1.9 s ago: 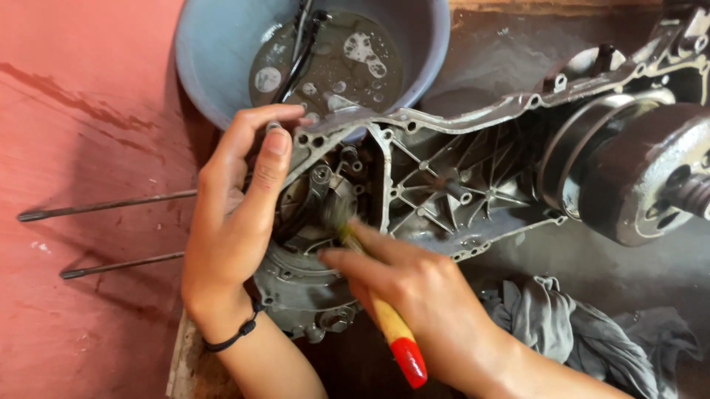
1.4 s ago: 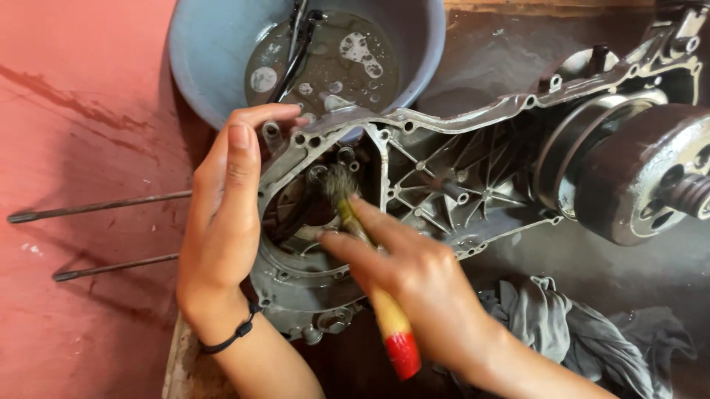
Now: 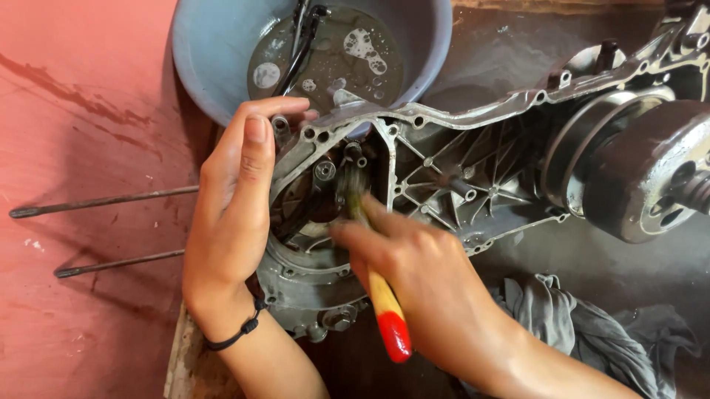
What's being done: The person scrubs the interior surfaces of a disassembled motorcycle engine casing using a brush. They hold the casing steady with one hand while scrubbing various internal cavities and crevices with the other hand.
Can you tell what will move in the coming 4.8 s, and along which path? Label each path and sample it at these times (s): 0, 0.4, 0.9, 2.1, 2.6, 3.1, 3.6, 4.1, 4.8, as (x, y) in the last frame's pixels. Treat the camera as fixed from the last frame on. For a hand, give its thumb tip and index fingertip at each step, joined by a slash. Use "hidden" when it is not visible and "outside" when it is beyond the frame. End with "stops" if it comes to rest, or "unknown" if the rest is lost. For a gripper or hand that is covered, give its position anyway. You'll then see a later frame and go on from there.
wooden paintbrush with red tip: (373, 268) (344, 303) (347, 281) (379, 289) (360, 298) (361, 341) (392, 337) (356, 356) (380, 324)
left hand: (255, 120)/(304, 109) (259, 120)/(303, 112) (243, 122)/(303, 114) (226, 114)/(304, 110) (197, 120)/(305, 109) (209, 114)/(303, 109) (213, 126)/(303, 115) (217, 116)/(306, 112) (222, 125)/(304, 112)
right hand: (367, 253)/(346, 220) (359, 293)/(316, 265) (336, 301)/(300, 264) (341, 286)/(298, 272) (332, 290)/(298, 290) (360, 371)/(315, 337) (389, 369)/(348, 333) (362, 368)/(321, 336) (352, 325)/(319, 315)

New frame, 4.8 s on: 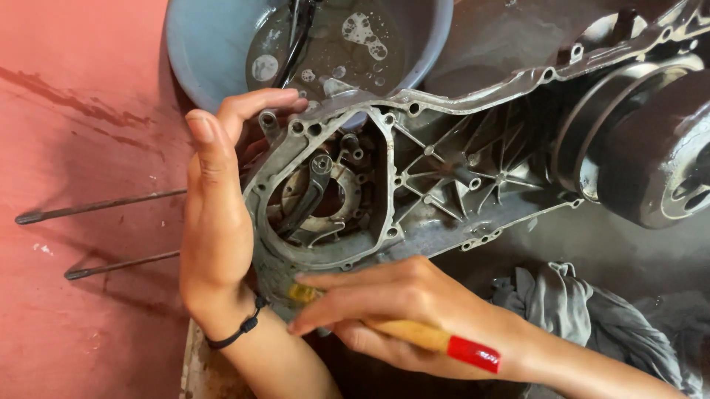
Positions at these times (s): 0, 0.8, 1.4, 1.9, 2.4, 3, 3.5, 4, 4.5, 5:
wooden paintbrush with red tip: (377, 321) (391, 350) (402, 365) (395, 328) (367, 307) (386, 259) (381, 292) (391, 235) (378, 271) (383, 245)
left hand: (190, 116)/(291, 99) (193, 117)/(291, 103) (191, 117)/(291, 103) (194, 111)/(293, 102) (193, 110)/(291, 100) (187, 117)/(295, 101) (177, 117)/(298, 100) (172, 118)/(296, 95) (179, 120)/(297, 100) (185, 110)/(302, 95)
right hand: (348, 323)/(312, 313) (373, 375)/(334, 343) (381, 386)/(344, 356) (347, 347)/(333, 295) (325, 294)/(306, 260) (341, 261)/(314, 229) (347, 284)/(321, 260) (350, 233)/(324, 214) (337, 287)/(304, 255) (332, 228)/(312, 176)

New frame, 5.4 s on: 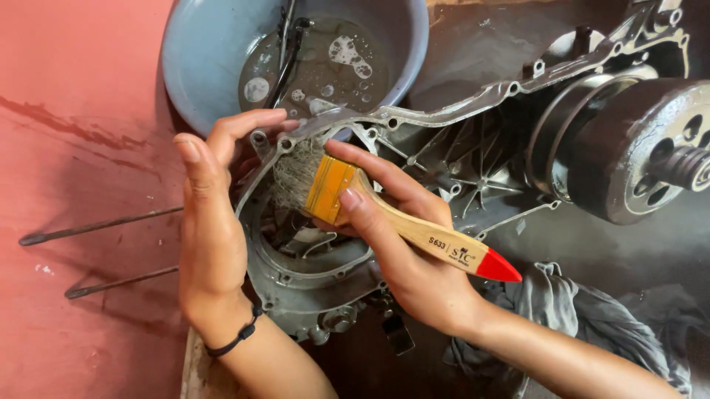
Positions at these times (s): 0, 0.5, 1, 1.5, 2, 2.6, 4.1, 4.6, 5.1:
wooden paintbrush with red tip: (390, 222) (358, 250) (348, 262) (370, 235) (384, 225) (389, 228) (383, 233) (385, 234) (381, 247)
left hand: (179, 131)/(285, 116) (164, 146)/(280, 115) (163, 140)/(261, 94) (166, 136)/(264, 96) (173, 134)/(273, 102) (180, 136)/(283, 113) (194, 138)/(287, 119) (186, 139)/(284, 120) (186, 144)/(283, 125)
right hand: (333, 216)/(313, 168) (304, 245)/(280, 198) (313, 240)/(290, 189) (329, 211)/(313, 158) (329, 227)/(302, 184) (333, 224)/(313, 181) (343, 214)/(326, 171) (369, 205)/(368, 158) (343, 226)/(337, 181)

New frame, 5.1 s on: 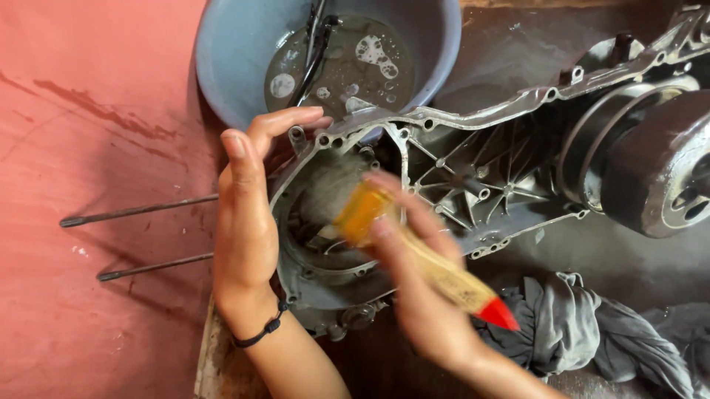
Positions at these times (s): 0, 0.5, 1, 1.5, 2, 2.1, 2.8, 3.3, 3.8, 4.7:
wooden paintbrush with red tip: (408, 246) (392, 246) (432, 215) (378, 269) (395, 245) (378, 273) (414, 237) (393, 265) (392, 262) (387, 289)
right hand: (372, 222)/(364, 176) (382, 218)/(371, 173) (393, 205)/(384, 158) (352, 244)/(341, 193) (364, 225)/(350, 173) (349, 252)/(326, 206) (355, 243)/(327, 203) (353, 258)/(320, 222) (356, 237)/(321, 203) (343, 272)/(309, 242)

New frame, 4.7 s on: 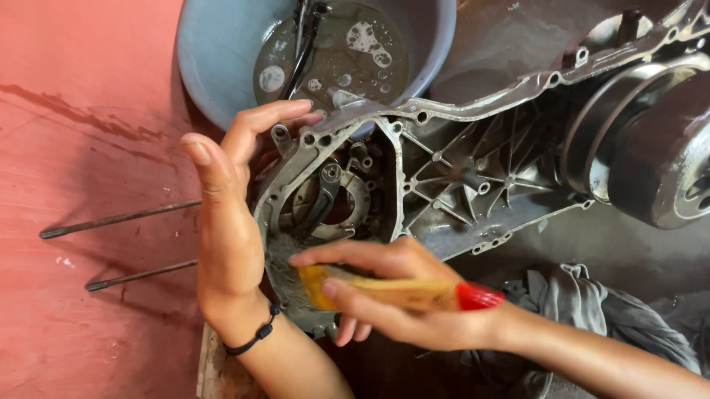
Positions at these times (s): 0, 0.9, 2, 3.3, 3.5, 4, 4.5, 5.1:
wooden paintbrush with red tip: (379, 292) (383, 299) (377, 295) (378, 265) (391, 248) (374, 293) (367, 275) (364, 290)
left hand: (178, 142)/(305, 107) (176, 145)/(304, 114) (134, 156)/(293, 119) (130, 157)/(293, 122) (133, 157)/(292, 119) (148, 161)/(296, 120) stops
right hand: (332, 277)/(296, 245) (330, 303)/(295, 275) (325, 297)/(287, 257) (329, 254)/(288, 216) (332, 263)/(290, 223) (319, 295)/(284, 267) (319, 245)/(290, 196) (317, 270)/(283, 226)

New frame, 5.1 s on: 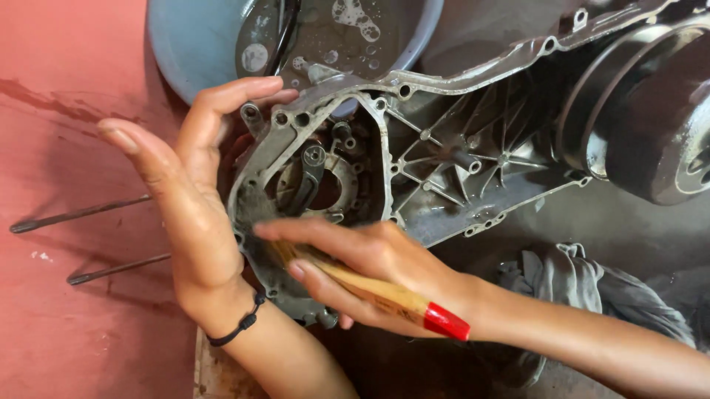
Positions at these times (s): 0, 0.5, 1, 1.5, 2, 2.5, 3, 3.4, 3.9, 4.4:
wooden paintbrush with red tip: (353, 279) (371, 256) (365, 275) (400, 211) (377, 248) (408, 214) (336, 287) (354, 260) (369, 248) (417, 184)
left hand: (91, 143)/(274, 97) (95, 139)/(275, 100) (106, 137)/(282, 95) (98, 134)/(274, 94) (100, 139)/(275, 95) (101, 128)/(277, 94) (108, 139)/(277, 100) (98, 144)/(272, 96) (110, 140)/(276, 95) (106, 132)/(277, 94)
right hand: (302, 259)/(265, 213) (308, 268)/(270, 234) (316, 258)/(284, 213) (337, 193)/(312, 145) (315, 228)/(289, 183) (353, 180)/(340, 129) (313, 240)/(291, 192) (310, 235)/(287, 187) (322, 205)/(296, 164) (349, 167)/(323, 168)

